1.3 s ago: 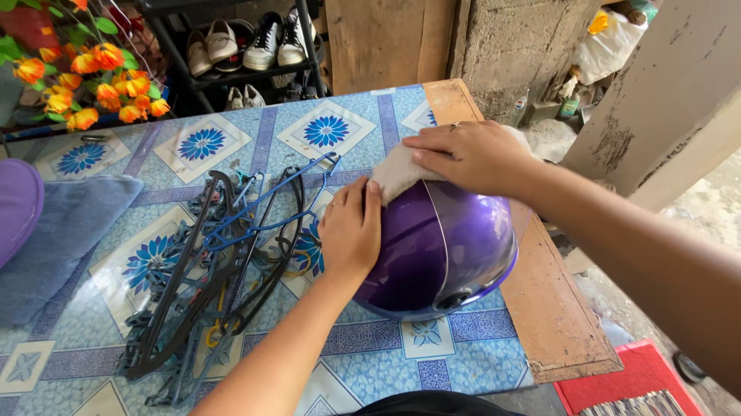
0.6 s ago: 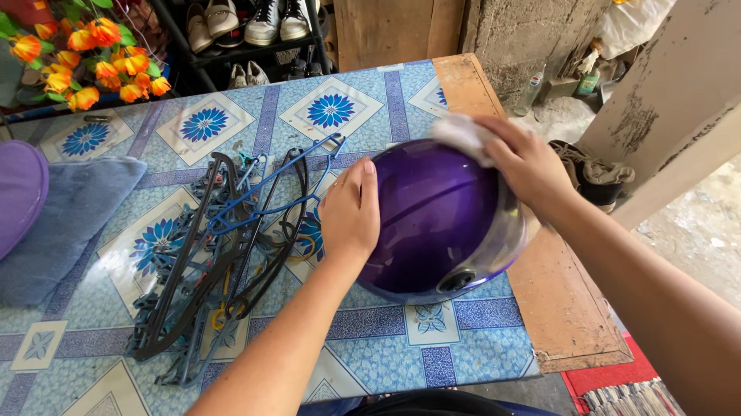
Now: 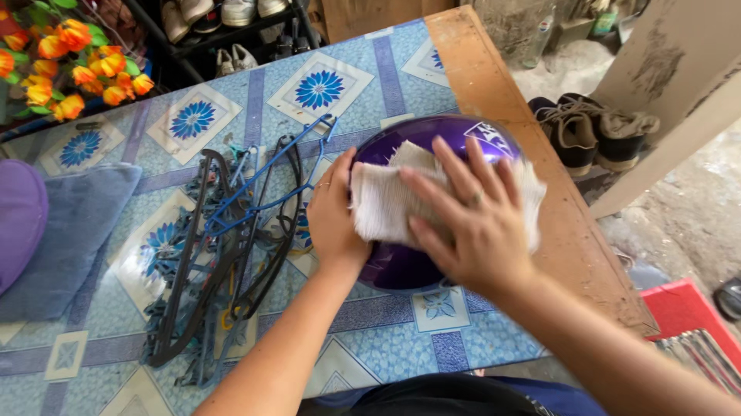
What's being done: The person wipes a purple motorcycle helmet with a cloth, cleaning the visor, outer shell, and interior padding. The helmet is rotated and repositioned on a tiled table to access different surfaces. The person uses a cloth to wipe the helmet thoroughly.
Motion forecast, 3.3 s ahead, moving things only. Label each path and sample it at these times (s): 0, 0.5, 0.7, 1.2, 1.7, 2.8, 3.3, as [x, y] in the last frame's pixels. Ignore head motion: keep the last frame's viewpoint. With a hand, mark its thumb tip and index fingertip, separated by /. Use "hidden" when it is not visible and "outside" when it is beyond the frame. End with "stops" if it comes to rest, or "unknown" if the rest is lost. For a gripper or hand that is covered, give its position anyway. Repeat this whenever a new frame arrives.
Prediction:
purple motorcycle helmet: [434, 202] [437, 209] [431, 205] [422, 167] [417, 180] [419, 163] [455, 188]
white cloth: [434, 202] [495, 125] [539, 183] [512, 108] [476, 102] [404, 197] hidden
left hand: [362, 175]/[351, 152] [328, 169]/[331, 153] [308, 182]/[331, 202] [389, 180]/[347, 133] [394, 111]/[363, 90] [380, 117]/[346, 93] [370, 132]/[359, 119]
right hand: [413, 227]/[406, 179] [494, 126]/[477, 141] [524, 142]/[503, 153] [518, 109]/[486, 109] [484, 112]/[465, 105] [389, 200]/[380, 154] [490, 141]/[520, 141]

